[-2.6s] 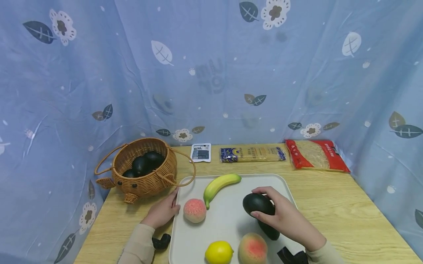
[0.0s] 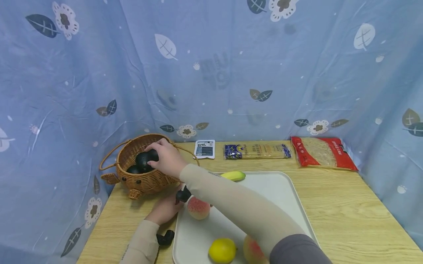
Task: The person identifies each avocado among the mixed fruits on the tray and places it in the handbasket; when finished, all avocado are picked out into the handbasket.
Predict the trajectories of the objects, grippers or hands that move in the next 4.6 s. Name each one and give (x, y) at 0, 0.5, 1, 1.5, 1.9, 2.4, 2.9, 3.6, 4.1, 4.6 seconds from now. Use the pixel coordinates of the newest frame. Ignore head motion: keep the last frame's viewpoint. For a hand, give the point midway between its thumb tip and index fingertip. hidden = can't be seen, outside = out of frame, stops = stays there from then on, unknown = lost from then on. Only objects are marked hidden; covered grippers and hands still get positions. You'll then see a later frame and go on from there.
dark green avocado: (273, 223) (273, 223) (273, 223) (273, 223) (273, 223) (272, 221) (272, 219) (242, 188) (209, 167) (180, 157)
right hand: (146, 158) (177, 159) (216, 169) (247, 193) (263, 208) (266, 215) (267, 211) (236, 183) (201, 163) (174, 152)

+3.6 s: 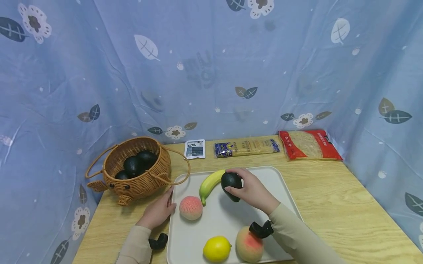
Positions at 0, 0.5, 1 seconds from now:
dark green avocado: (231, 186) (197, 167) (168, 159)
right hand: (226, 181) (191, 163) (162, 154)

